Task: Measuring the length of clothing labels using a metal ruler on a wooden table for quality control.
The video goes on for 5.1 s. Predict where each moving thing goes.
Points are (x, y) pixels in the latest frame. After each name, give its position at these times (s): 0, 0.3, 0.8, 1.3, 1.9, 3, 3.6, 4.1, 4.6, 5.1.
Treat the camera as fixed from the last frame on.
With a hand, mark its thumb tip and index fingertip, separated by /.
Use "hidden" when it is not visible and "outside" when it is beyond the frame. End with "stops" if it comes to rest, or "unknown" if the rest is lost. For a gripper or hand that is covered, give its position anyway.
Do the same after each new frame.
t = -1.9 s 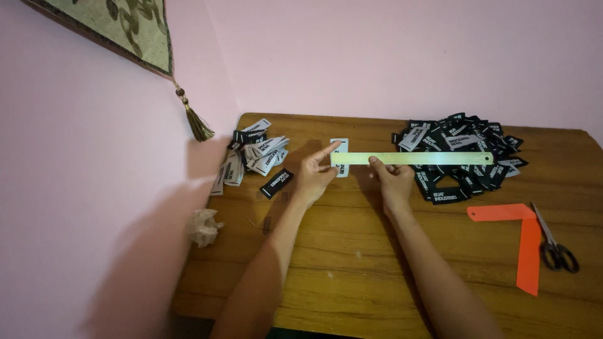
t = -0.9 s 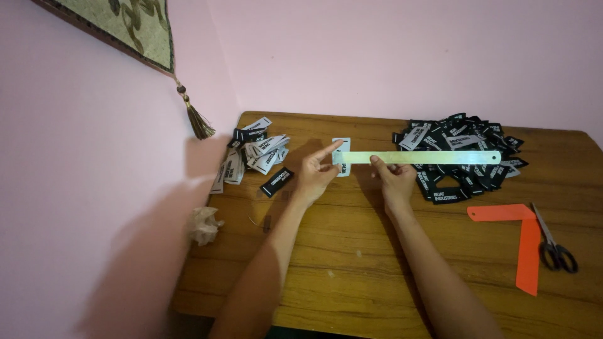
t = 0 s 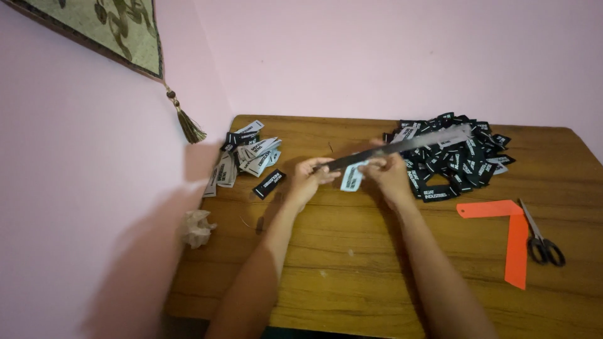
metal ruler: (396, 148) (360, 119) (393, 148) (404, 171) (390, 168) (400, 167) stops
black and white clothing label: (353, 176) (414, 153) stops
black and white clothing label: (269, 184) (269, 184) (269, 184) (289, 177) (313, 168) (327, 177) (328, 180) stops
left hand: (327, 170)/(332, 158) (312, 160)/(315, 150) (323, 171)/(328, 161) (281, 171)/(276, 169) (307, 156)/(309, 152) (330, 168)/(330, 159) (328, 170)/(332, 161) stops
right hand: (363, 169)/(374, 143) (404, 155)/(464, 139) (364, 164)/(369, 147) (369, 160)/(367, 160) (360, 166)/(365, 155) (362, 162)/(368, 157) (360, 165)/(366, 159) stops

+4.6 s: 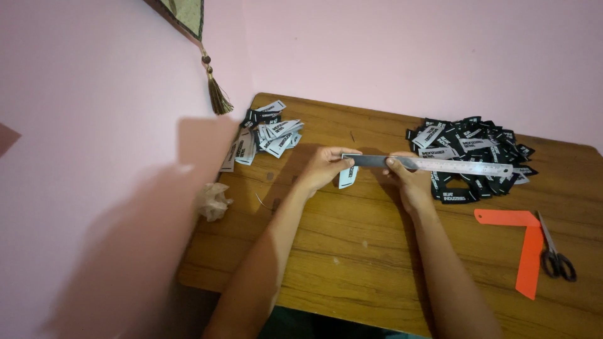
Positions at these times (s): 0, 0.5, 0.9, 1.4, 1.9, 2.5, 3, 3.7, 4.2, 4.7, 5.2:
metal ruler: (427, 165) (426, 164) (426, 164) (425, 165) (425, 164) (412, 169) (423, 169) stops
black and white clothing label: (350, 170) (350, 172) (349, 174) (349, 173) (350, 173) (348, 145) (357, 150) (362, 163) (357, 164) (362, 167) (364, 170)
left hand: (352, 162)/(358, 151) (352, 162)/(359, 152) (353, 161)/(358, 153) (354, 162)/(359, 154) (354, 161)/(359, 152) (346, 148)/(343, 125) (351, 153)/(348, 137) (360, 166)/(365, 146) (349, 139)/(367, 152) (337, 133)/(372, 143) (337, 137)/(378, 147)
right hand: (386, 160)/(391, 154) (386, 161)/(391, 154) (386, 160)/(390, 154) (386, 160)/(390, 154) (384, 159)/(390, 154) (377, 154)/(373, 147) (385, 155)/(387, 147) (387, 161)/(392, 151) stops

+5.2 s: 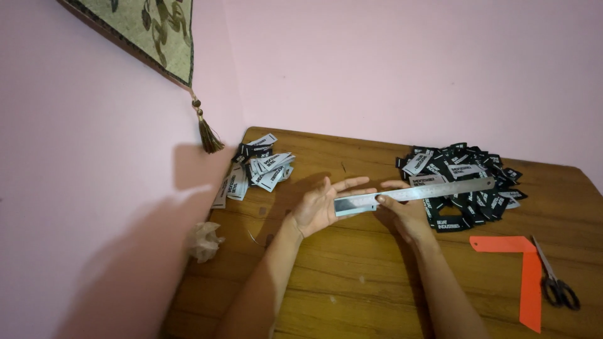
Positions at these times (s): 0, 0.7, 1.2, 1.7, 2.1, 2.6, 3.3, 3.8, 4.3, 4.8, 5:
metal ruler: (416, 193) (419, 193) (424, 191) (426, 192) (428, 191) (430, 193) (430, 193) (411, 201) (418, 204) stops
black and white clothing label: (355, 204) (356, 204) (357, 205) (361, 206) (360, 205) (361, 207) (360, 205) (338, 182) (339, 189) stops
left hand: (327, 173)/(369, 179) (324, 173)/(370, 179) (321, 174)/(370, 179) (318, 174)/(373, 179) (316, 176)/(372, 179) (316, 176)/(373, 179) (316, 174)/(371, 176) (323, 171)/(331, 159) (343, 181)/(335, 172) (341, 180)/(336, 162) (346, 182)/(341, 164)
right hand: (378, 198)/(383, 185) (375, 197)/(384, 184) (375, 201)/(383, 186) (376, 197)/(382, 185) (375, 197)/(382, 186) (375, 197)/(382, 186) (375, 196)/(381, 186) (372, 187)/(374, 185) (369, 187)/(373, 184) (378, 185)/(381, 183) (377, 185)/(379, 184)

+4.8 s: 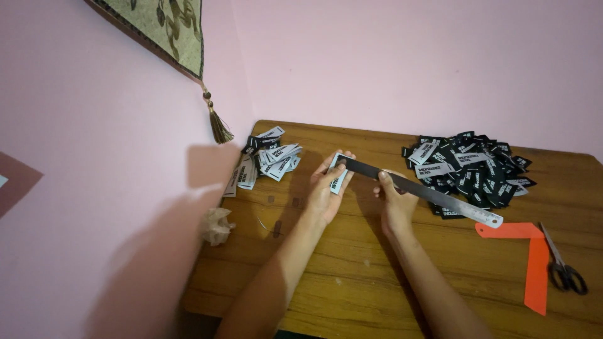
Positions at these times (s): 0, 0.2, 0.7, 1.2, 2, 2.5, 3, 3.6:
metal ruler: (418, 190) (417, 190) (417, 190) (417, 190) (418, 190) (419, 191) (416, 188) (425, 201)
left hand: (344, 167)/(340, 150) (349, 169)/(345, 152) (348, 169)/(342, 152) (348, 169)/(343, 152) (349, 170)/(343, 152) (348, 169)/(343, 153) (347, 167)/(344, 154) (352, 172)/(354, 160)
right hand: (381, 172)/(384, 170) (379, 172)/(382, 171) (381, 171)/(384, 170) (381, 171)/(383, 171) (380, 170)/(384, 170) (381, 171)/(384, 170) (381, 172)/(382, 170) (366, 180)/(369, 161)

